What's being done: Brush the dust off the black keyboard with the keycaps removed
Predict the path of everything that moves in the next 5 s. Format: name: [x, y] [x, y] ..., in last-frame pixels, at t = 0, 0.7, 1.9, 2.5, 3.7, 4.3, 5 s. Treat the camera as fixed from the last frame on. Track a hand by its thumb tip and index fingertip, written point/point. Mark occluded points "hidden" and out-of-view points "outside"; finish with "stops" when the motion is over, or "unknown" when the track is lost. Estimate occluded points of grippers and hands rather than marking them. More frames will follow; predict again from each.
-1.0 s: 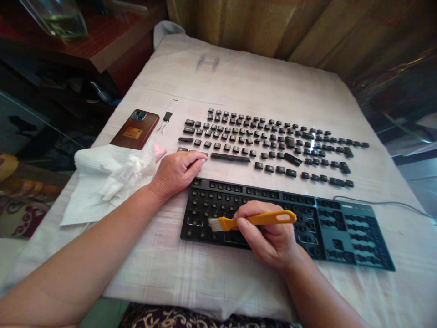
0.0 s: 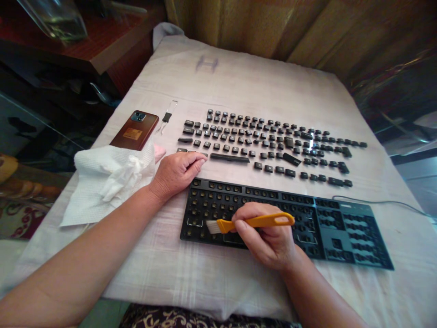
small yellow-handled brush: [251, 222] [238, 229] [231, 245] [246, 240] [222, 245] [232, 243] [225, 247]
left hand: [201, 162]/[205, 161] [201, 161]/[205, 161] [203, 165]/[204, 165] [201, 160]/[201, 162] [190, 167]/[196, 165] stops
right hand: [237, 218]/[234, 228] [226, 227]/[222, 230] [229, 251]/[214, 241] [235, 261]/[224, 229] [213, 244]/[206, 242] [225, 242]/[218, 234] [217, 246]/[210, 240]

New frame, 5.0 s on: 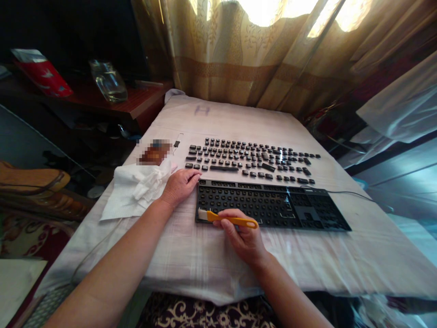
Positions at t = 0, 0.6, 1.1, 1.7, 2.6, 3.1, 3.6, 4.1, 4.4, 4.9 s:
small yellow-handled brush: [227, 220] [219, 212] [217, 211] [250, 205] [235, 206] [243, 201] [239, 202] [239, 205] [241, 203] [244, 202]
right hand: [222, 219]/[217, 217] [215, 211]/[210, 221] [211, 211]/[208, 220] [257, 191]/[249, 200] [229, 208]/[228, 213] [235, 200]/[239, 208] [232, 199]/[234, 205] [233, 203]/[234, 210] [236, 200]/[234, 205] [242, 199]/[237, 203]

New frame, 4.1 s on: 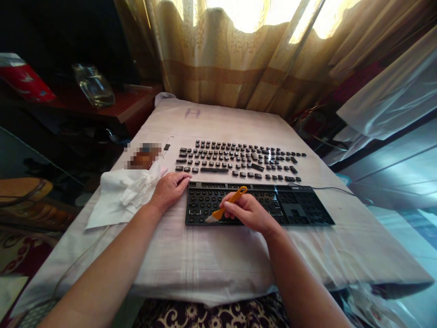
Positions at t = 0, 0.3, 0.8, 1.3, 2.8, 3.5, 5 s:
small yellow-handled brush: [227, 205] [229, 203] [231, 202] [237, 196] [233, 200] [232, 201] [252, 177]
right hand: [221, 204]/[222, 210] [223, 201]/[223, 206] [229, 199]/[226, 204] [235, 193]/[230, 197] [227, 198]/[225, 203] [227, 198]/[224, 204] [248, 177]/[243, 176]

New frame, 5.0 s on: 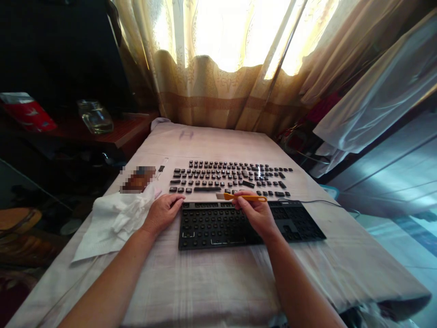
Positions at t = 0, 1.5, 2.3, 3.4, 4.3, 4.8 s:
small yellow-handled brush: [241, 197] [235, 203] [235, 203] [232, 203] [229, 197] [222, 198]
right hand: [237, 197]/[234, 196] [232, 202]/[230, 203] [232, 202]/[231, 203] [229, 203]/[228, 203] [225, 197]/[223, 198] [220, 198]/[218, 201]

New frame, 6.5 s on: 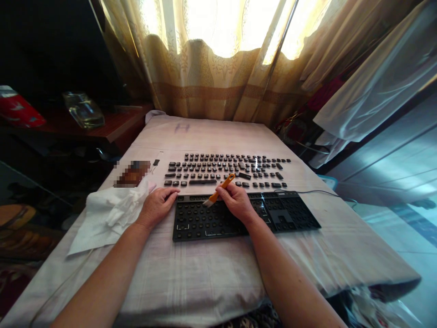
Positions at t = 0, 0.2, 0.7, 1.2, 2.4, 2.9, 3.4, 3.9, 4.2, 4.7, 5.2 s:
small yellow-handled brush: [219, 191] [222, 190] [221, 191] [222, 191] [230, 188] [230, 190] [231, 189] [231, 188] [230, 190] [229, 190] [235, 187]
right hand: [215, 188]/[216, 194] [219, 185]/[219, 192] [217, 188]/[219, 195] [219, 187]/[220, 194] [227, 184]/[229, 191] [226, 187]/[227, 194] [227, 187]/[228, 193] [227, 186]/[228, 192] [228, 185]/[228, 191] [225, 187]/[226, 194] [232, 182]/[231, 188]

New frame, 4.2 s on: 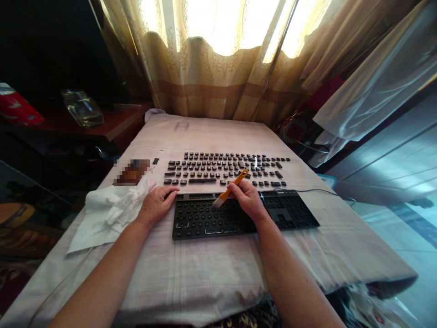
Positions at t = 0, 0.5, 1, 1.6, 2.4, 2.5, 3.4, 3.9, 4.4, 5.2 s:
small yellow-handled brush: [230, 189] [229, 189] [235, 185] [231, 187] [229, 190] [228, 190] [226, 192] [222, 193] [221, 198] [223, 197]
right hand: [228, 184]/[228, 190] [225, 186]/[226, 193] [231, 181]/[231, 187] [228, 184]/[230, 191] [226, 186]/[226, 192] [224, 187]/[225, 194] [221, 190]/[222, 196] [220, 190]/[217, 192] [217, 197]/[216, 202] [219, 194]/[219, 200]

